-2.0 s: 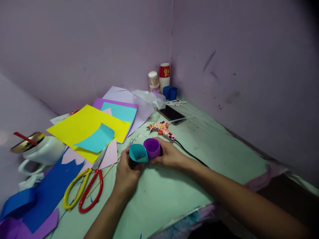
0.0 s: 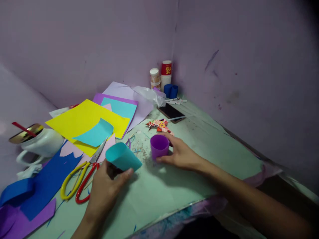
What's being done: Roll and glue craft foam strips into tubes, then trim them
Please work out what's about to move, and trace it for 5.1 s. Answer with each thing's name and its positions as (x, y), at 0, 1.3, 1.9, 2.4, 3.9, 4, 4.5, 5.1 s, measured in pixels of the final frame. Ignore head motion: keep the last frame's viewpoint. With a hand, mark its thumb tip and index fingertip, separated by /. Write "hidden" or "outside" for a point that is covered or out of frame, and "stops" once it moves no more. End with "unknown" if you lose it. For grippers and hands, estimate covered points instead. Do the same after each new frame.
turquoise foam tube: (123, 158) (137, 174) (131, 140) (132, 144) (142, 150) (144, 152) (142, 157) (144, 155)
purple foam tube: (159, 148) (164, 170) (197, 120) hidden (201, 121) stops
left hand: (134, 166)/(125, 158) (146, 187)/(138, 173) (132, 147)/(132, 149) (133, 151)/(131, 144) (145, 161)/(142, 171) (146, 162)/(142, 170) (138, 153)/(133, 165) (143, 154)/(138, 163)
right hand: (156, 161)/(153, 141) (162, 187)/(157, 160) (191, 127)/(194, 117) unknown

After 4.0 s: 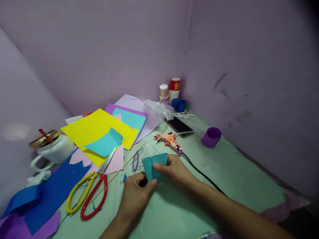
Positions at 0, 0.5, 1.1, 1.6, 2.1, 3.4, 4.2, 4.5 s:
turquoise foam tube: (155, 167) (153, 173) (154, 170) (155, 169) (155, 170) (143, 160) (151, 190) (151, 183)
left hand: (156, 178)/(153, 187) (150, 168)/(144, 180) (155, 170)/(149, 179) (159, 174)/(151, 182) (158, 174)/(150, 184) (150, 164)/(145, 177) unknown
right hand: (152, 167)/(152, 165) (150, 166)/(149, 167) (151, 164)/(151, 164) (151, 165)/(151, 165) (151, 165)/(151, 165) (151, 173)/(153, 166) (158, 207)/(142, 169) (151, 193)/(148, 173)

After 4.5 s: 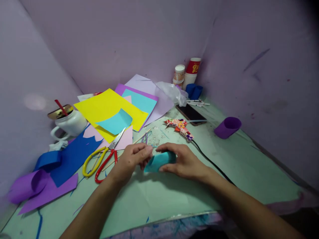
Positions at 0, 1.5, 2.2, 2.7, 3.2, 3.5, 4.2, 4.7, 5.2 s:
turquoise foam tube: (159, 161) (172, 149) (171, 149) (172, 150) (174, 150) (172, 152) (168, 154) (167, 154) (163, 153)
red and yellow handled scissors: (111, 148) hidden (143, 153) (143, 154) (143, 156) (146, 155) (148, 158) (132, 152) (116, 146)
thin turquoise foam strip: hidden hidden hidden hidden hidden hidden (156, 157) (168, 188) (168, 188)
right hand: (158, 170)/(156, 153) (168, 145)/(168, 146) (165, 147)/(163, 148) (165, 149)/(164, 150) (165, 150)/(162, 150) (163, 153)/(159, 152) (159, 157)/(155, 154) (160, 153)/(158, 151) (161, 153)/(159, 145)

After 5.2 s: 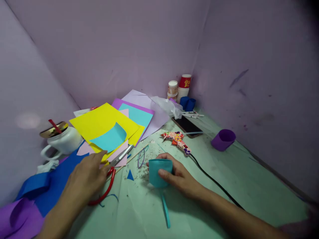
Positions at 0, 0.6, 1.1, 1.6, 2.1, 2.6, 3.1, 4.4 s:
turquoise foam tube: (160, 173) (155, 182) (155, 174) (146, 172) (151, 171) (149, 170) (141, 169) (158, 173)
left hand: (116, 163)/(112, 153) (158, 194)/(149, 160) (156, 186)/(140, 155) (152, 178)/(136, 154) (157, 179)/(151, 162) (159, 176)/(151, 161) (139, 163)/(145, 162) (159, 182)/(151, 161)
right hand: (158, 173)/(156, 163) (159, 204)/(150, 160) (161, 180)/(156, 152) (153, 188)/(151, 164) (153, 190)/(147, 164) (153, 180)/(151, 167) (164, 176)/(159, 149) (157, 184)/(149, 159)

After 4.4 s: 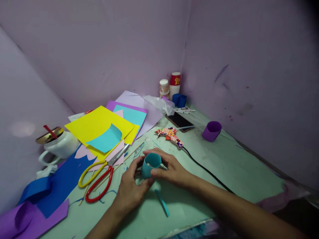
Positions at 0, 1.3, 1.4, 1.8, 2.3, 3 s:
right hand: (150, 175)/(143, 154) (146, 173)/(146, 156) (146, 173)/(145, 156) (147, 169)/(146, 153) (146, 168)/(144, 154) (152, 168)/(142, 156)

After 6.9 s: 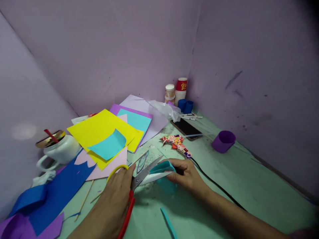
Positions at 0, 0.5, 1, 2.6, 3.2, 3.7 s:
turquoise foam tube: (165, 176) (165, 176) (165, 178) (165, 181) (165, 184) (161, 179)
red and yellow handled scissors: (133, 185) (132, 185) (132, 185) (133, 187) (127, 182) (121, 178)
left hand: (123, 193)/(136, 166) (121, 193)/(136, 166) (122, 191)/(134, 168) (123, 193)/(135, 172) unknown
right hand: (163, 175)/(156, 171) (162, 174)/(155, 169) (163, 175)/(155, 172) (162, 178)/(156, 176) (158, 181)/(154, 180) (159, 172)/(153, 161)

